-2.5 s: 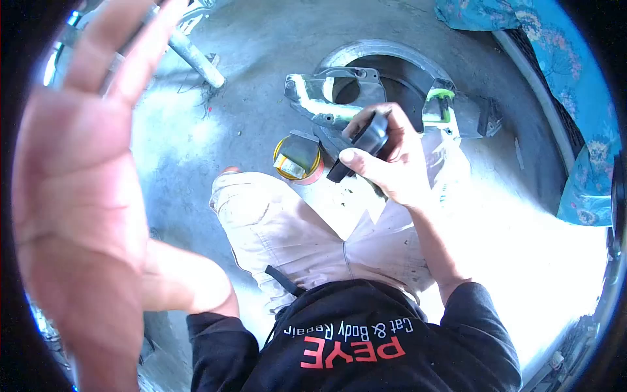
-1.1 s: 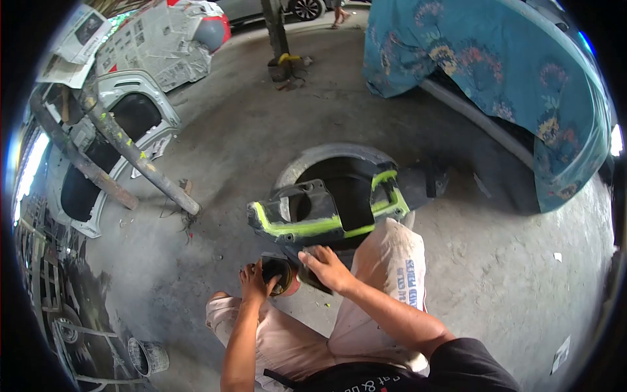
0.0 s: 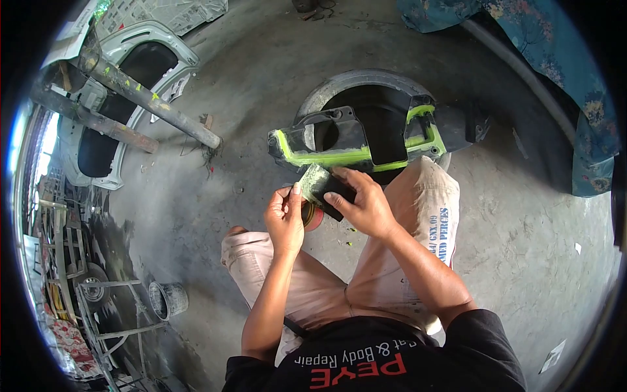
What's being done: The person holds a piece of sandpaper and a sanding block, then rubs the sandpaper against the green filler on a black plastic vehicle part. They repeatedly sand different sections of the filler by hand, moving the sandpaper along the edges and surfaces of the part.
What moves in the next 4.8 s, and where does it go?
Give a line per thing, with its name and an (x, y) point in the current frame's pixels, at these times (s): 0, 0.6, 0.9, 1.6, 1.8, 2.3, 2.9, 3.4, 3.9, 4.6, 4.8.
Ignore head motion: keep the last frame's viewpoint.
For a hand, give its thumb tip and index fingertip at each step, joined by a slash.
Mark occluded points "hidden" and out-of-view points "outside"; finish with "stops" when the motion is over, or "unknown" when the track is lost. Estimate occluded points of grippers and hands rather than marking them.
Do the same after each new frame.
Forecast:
dark folded sandpaper: (324, 189) (319, 194) (327, 195) (372, 177) (379, 166) (383, 172) (373, 157) (324, 162) (300, 167) stops
left hand: (297, 188)/(300, 191) (298, 191)/(303, 176) (302, 189)/(307, 169) (337, 182)/(327, 170) (362, 181)/(355, 153) (314, 170)/(285, 155) (307, 165)/(285, 154) (285, 135)/(263, 141) (282, 139)/(281, 153) (285, 140)/(289, 152) (286, 140)/(288, 151)
right hand: (338, 186)/(339, 171) (345, 213)/(334, 196) (347, 219)/(339, 199) (372, 193)/(371, 169) (385, 181)/(376, 165) (392, 178)/(374, 166) (377, 163)/(370, 151) (334, 178)/(327, 162) (309, 178)/(300, 162) (312, 181)/(300, 166) (315, 182)/(303, 165)

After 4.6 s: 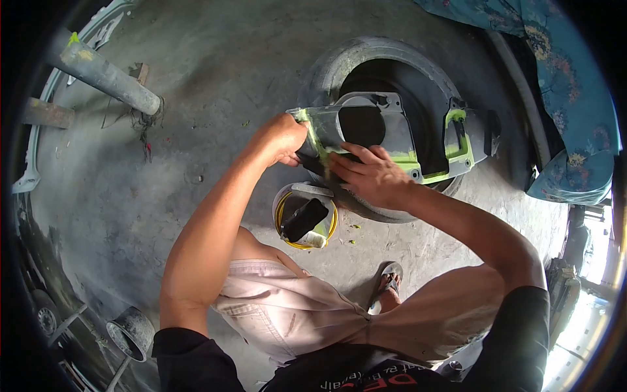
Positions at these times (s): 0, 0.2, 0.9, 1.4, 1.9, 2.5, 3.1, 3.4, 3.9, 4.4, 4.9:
dark folded sandpaper: (333, 167) (333, 166) (327, 167) (361, 159) (379, 160) (373, 160) (377, 156) (394, 162) (395, 165) (343, 156) (337, 165)
left hand: (307, 119)/(302, 135) (308, 119)/(301, 134) (298, 115)/(290, 123) (296, 116)/(285, 123) (304, 115)/(290, 125) (307, 112)/(288, 118) (305, 112)/(291, 118) (306, 112)/(288, 119) (306, 111)/(298, 122) (294, 119)/(283, 132) (303, 115)/(293, 133)
right hand: (349, 187)/(332, 163) (352, 188)/(335, 163) (340, 182)/(327, 161) (366, 163)/(352, 156) (388, 161)/(376, 157) (384, 163)/(369, 156) (391, 159)/(374, 154) (404, 167)/(390, 161) (406, 173)/(390, 161) (363, 166)/(342, 158) (355, 184)/(337, 162)

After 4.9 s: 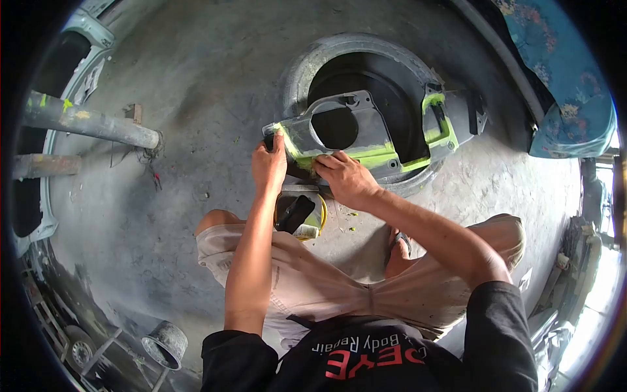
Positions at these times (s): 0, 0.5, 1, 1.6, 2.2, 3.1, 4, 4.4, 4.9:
dark folded sandpaper: (316, 168) (333, 166) (371, 163) (352, 163) (399, 155) (399, 154) (340, 156) (303, 149) (280, 144)
left hand: (279, 130)/(276, 146) (281, 130)/(276, 140) (278, 129)/(274, 138) (274, 128)/(263, 130) (270, 130)/(261, 132) (270, 132)/(267, 133) (275, 129)/(270, 130) (271, 128)/(263, 134) (269, 129)/(279, 135)
right hand: (335, 181)/(316, 164) (340, 186)/(335, 160) (372, 178)/(374, 154) (353, 181)/(353, 156) (393, 170)/(402, 148) (393, 166)/(403, 148) (349, 166)/(335, 158) (310, 154)/(304, 142) (282, 155)/(285, 145)

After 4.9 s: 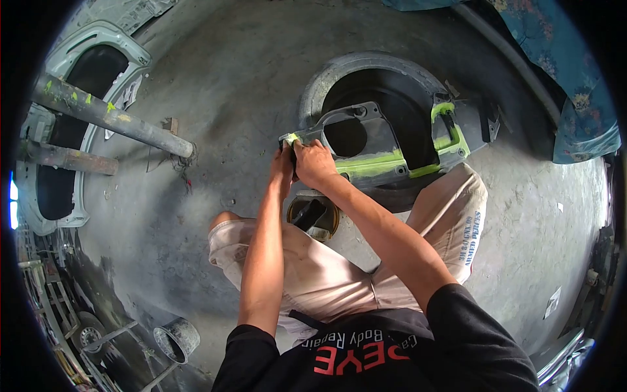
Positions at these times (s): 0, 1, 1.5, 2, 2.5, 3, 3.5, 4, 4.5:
dark folded sandpaper: (295, 153) (294, 152) (298, 156) (299, 156) (299, 166) (307, 160) (295, 143) (302, 152) (308, 156)
right hand: (296, 162)/(299, 154) (299, 161)/(299, 150) (304, 164)/(303, 157) (306, 154)/(306, 155) (296, 191)/(291, 154) (307, 166)/(304, 148) (292, 148)/(293, 137) (300, 154)/(300, 151) (312, 158)/(311, 156)

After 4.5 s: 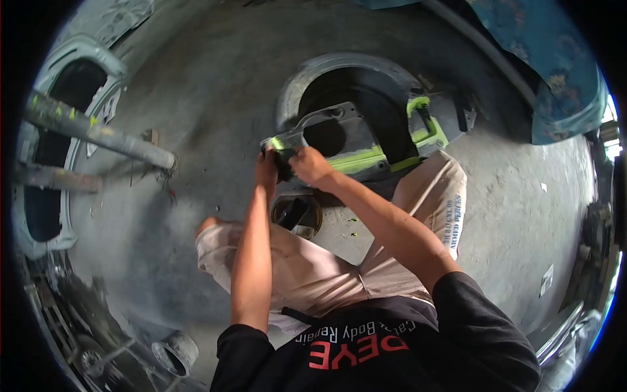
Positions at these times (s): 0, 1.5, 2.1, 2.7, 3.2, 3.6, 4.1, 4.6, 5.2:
dark folded sandpaper: (287, 157) (311, 155) (303, 171) (312, 171) (301, 171) (316, 169) (298, 169) (309, 163) (357, 157)
right hand: (290, 158)/(290, 156) (317, 165)/(306, 152) (319, 177)/(302, 167) (314, 184)/(313, 178) (314, 177)/(312, 175) (331, 172)/(327, 171) (309, 174)/(310, 175) (324, 166)/(327, 167) (365, 159)/(358, 158)

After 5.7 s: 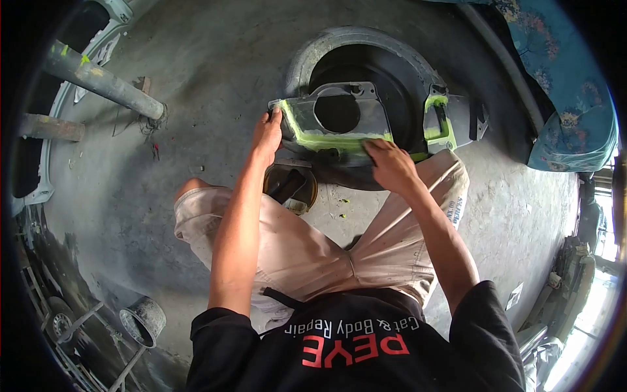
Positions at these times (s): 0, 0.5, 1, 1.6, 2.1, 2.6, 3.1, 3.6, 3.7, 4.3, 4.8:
dark folded sandpaper: (369, 149) (386, 146) (385, 145) (383, 142) (384, 140) (383, 143) (372, 144) (385, 142) (354, 143) (325, 137) (370, 122)
black plastic vehicle part with green filler: (376, 124) (376, 127) (376, 126) (375, 127) (374, 127) (374, 127) (374, 127) (372, 124) (374, 120) (376, 123) (383, 139)
left hand: (277, 106)/(269, 114) (278, 106)/(266, 114) (276, 106)/(269, 111) (278, 105)/(271, 112) (279, 107)/(265, 112) (276, 106)/(265, 112) (277, 108)/(263, 114) (279, 106)/(273, 112) (280, 106)/(268, 112) (277, 106)/(282, 114) (281, 105)/(271, 112)
right hand: (377, 163)/(366, 144) (382, 163)/(386, 142) (382, 162)/(387, 141) (383, 156)/(386, 139) (385, 153)/(387, 138) (386, 157)/(386, 140) (375, 158)/(372, 149) (389, 147)/(378, 142) (361, 146)/(351, 141) (331, 143)/(327, 144) (381, 121)/(381, 111)

